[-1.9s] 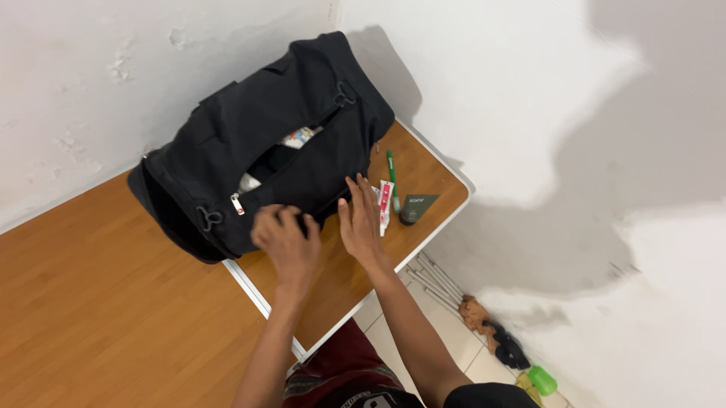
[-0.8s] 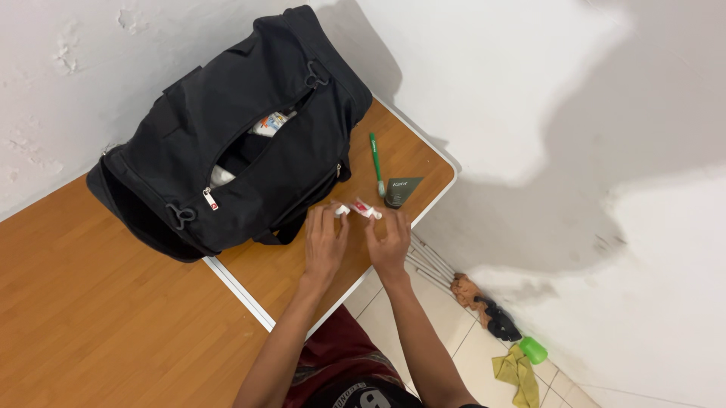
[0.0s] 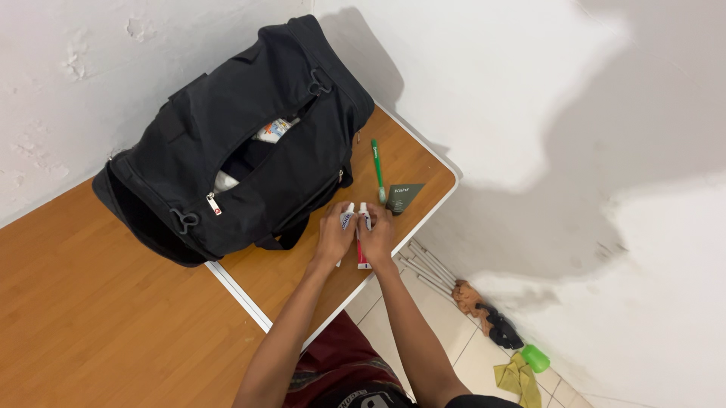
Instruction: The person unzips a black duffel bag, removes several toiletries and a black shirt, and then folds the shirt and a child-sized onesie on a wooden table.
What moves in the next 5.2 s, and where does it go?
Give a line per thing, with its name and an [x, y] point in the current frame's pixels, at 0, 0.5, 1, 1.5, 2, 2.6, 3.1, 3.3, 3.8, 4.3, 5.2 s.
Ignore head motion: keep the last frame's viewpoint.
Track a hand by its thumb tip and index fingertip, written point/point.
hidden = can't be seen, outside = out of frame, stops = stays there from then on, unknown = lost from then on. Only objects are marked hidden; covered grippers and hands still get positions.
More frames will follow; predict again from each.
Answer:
white and blue Sensodyne toothpaste tube: [345, 224] [347, 225] [354, 221] [353, 214] [352, 201] [360, 181] [368, 175] [373, 175] [369, 180] [362, 198] [362, 198]
red and white toothpaste tube: [364, 235] [366, 220] [371, 226] [371, 216] [371, 202] [376, 185] [383, 182] [386, 183] [379, 192] [374, 206] [374, 206]
green toothbrush: [379, 170] [379, 170] [379, 170] [381, 168] [382, 168] [387, 183] [390, 185] [394, 186] [387, 192] [381, 207] [381, 207]
left hand: [354, 214]/[349, 203] [359, 246]/[353, 217] [368, 253]/[364, 223] [371, 246]/[360, 224] [368, 232]/[358, 208] [370, 212]/[363, 186] [375, 212]/[367, 189] [375, 210]/[372, 187] [364, 220]/[365, 200] [327, 227]/[326, 216] [198, 218]/[198, 214]
right hand: [361, 216]/[366, 205] [371, 217]/[369, 204] [383, 188]/[379, 180] [382, 164]/[383, 174] [375, 173]/[386, 183] [385, 163]/[387, 179] [393, 164]/[400, 175] [394, 158]/[402, 170] [378, 160]/[386, 167] [355, 147]/[355, 137] [234, 205]/[228, 195]

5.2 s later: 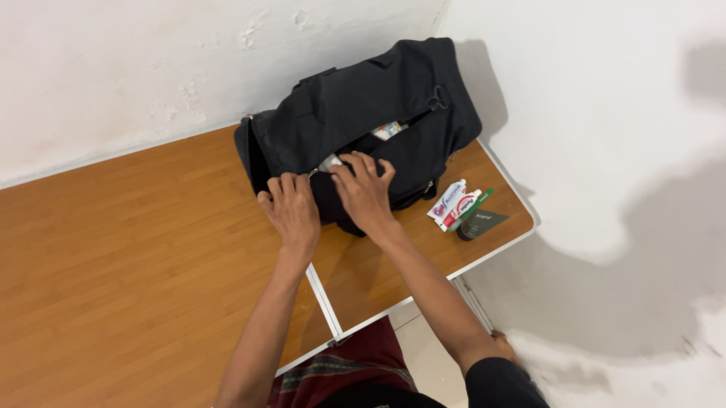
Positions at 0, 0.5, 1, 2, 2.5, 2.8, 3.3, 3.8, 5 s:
black buttoned shirt: hidden hidden [354, 153] [363, 158] [366, 161] [362, 160] [362, 175] [361, 165] [253, 276]
left hand: [303, 182]/[304, 179] [286, 193]/[283, 193] [323, 184]/[327, 165] [360, 161]/[335, 143] [343, 164]/[340, 161] [333, 169]/[330, 166] [352, 190]/[347, 188] [366, 202]/[337, 158] [252, 313]/[230, 291]
right hand: [336, 178]/[334, 169] [340, 181]/[337, 176] [345, 206]/[345, 203] [363, 208]/[364, 186] [371, 201]/[376, 181] [371, 195]/[379, 175] [377, 182]/[376, 166] [383, 159]/[371, 147] [295, 265]/[302, 248]

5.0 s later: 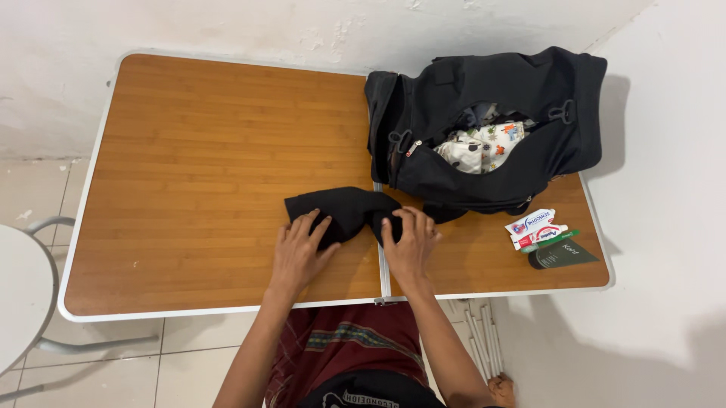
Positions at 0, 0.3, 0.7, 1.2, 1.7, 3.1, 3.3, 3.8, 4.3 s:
black duffel bag: [485, 130] [485, 130] [485, 130] [485, 130] [485, 130] [495, 125] [493, 125] [492, 125] [510, 123]
black buttoned shirt: [349, 213] [342, 212] [334, 225] [323, 233] [312, 214] [320, 216] stops
left hand: [335, 244]/[326, 217] [311, 242]/[315, 220] [296, 254]/[297, 235] [268, 215]/[265, 212] [297, 226]/[290, 224] [392, 160]/[372, 128] [406, 151]/[391, 120] [423, 145]/[419, 120] [443, 152]/[440, 124]
right hand: [383, 222]/[396, 209] [370, 241]/[387, 206] [386, 234]/[391, 227] [386, 196]/[393, 196] [356, 216]/[356, 211] [402, 170]/[417, 144] [408, 163]/[421, 139] [426, 158]/[435, 137] [443, 162]/[458, 141]

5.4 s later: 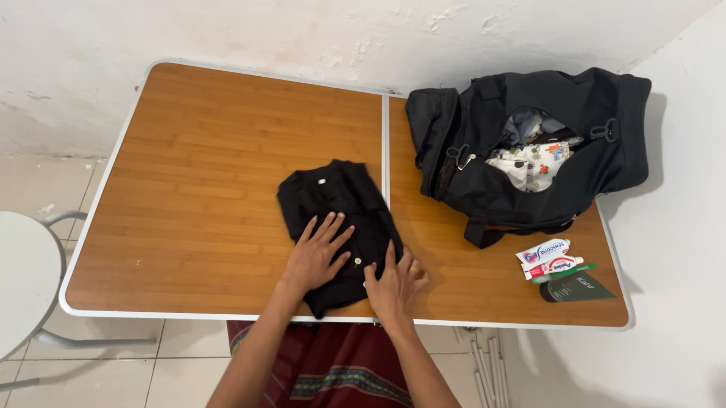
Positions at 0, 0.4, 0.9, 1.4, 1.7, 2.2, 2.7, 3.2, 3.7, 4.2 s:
black buttoned shirt: [340, 233] [356, 234] [352, 232] [347, 237] [346, 237] [351, 233] [352, 232] [345, 232] stops
left hand: [348, 253]/[351, 227] [325, 244]/[316, 225] [319, 270]/[308, 259] [286, 253]/[273, 246] [299, 266]/[280, 249] [304, 236]/[290, 237] [302, 249]/[295, 229] [302, 242]/[279, 225] [304, 240]/[275, 222] [305, 243]/[281, 218]
right hand: [372, 266]/[392, 244] [376, 268]/[399, 249] [325, 261]/[326, 238] [320, 262]/[327, 236] [323, 238]/[327, 233] [286, 190]/[291, 178] [305, 210]/[318, 198] [294, 192]/[291, 189] [297, 210]/[292, 190] [312, 213]/[312, 194]

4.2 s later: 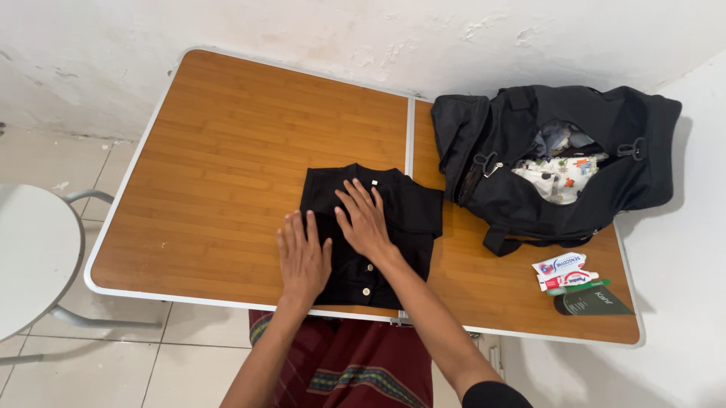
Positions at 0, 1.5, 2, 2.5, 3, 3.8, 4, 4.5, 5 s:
left hand: [328, 240]/[308, 214] [377, 233]/[375, 211] [416, 266]/[417, 245] [415, 273]/[409, 242] [411, 278]/[406, 245] [354, 232]/[343, 202] [353, 234]/[341, 203] [350, 233]/[343, 206] [358, 213]/[359, 195]
right hand: [338, 211]/[339, 192] [377, 260]/[384, 240] [432, 267]/[440, 261] [418, 269]/[428, 259] [424, 269]/[428, 256] [392, 239]/[403, 212] [395, 240]/[406, 212] [399, 237]/[400, 216] [398, 239]/[397, 219]

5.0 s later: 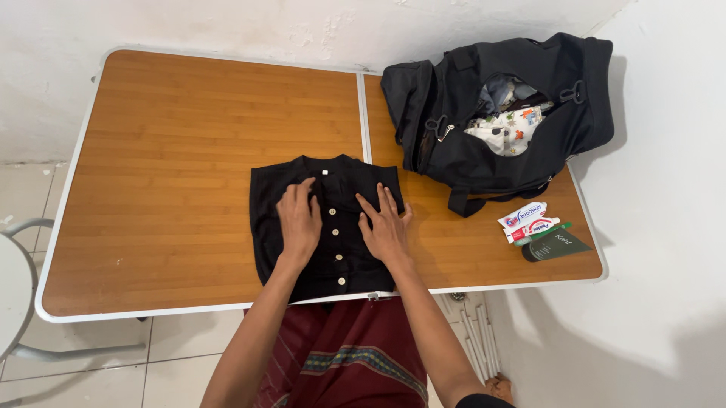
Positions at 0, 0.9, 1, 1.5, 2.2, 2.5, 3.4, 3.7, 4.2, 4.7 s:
black buttoned shirt: [328, 227] [327, 225] [326, 225] [326, 227] [321, 230] [320, 227] [318, 228] [317, 229] [326, 228] [309, 227]
left hand: [314, 197]/[313, 178] [317, 224]/[295, 197] [318, 223]/[295, 197] [316, 228]/[292, 197] [344, 235]/[335, 213] [401, 266]/[382, 229] [383, 262]/[380, 241] [380, 255]/[378, 255] [380, 250]/[378, 246] [328, 246]/[324, 238]
right hand: [361, 216]/[357, 196] [354, 211]/[359, 196] [347, 205]/[355, 191] [296, 200]/[296, 178] [366, 171]/[368, 166] [368, 177]/[370, 167] [381, 190]/[397, 166] [390, 195]/[400, 173] [398, 183]/[403, 167] [358, 169]/[360, 152]

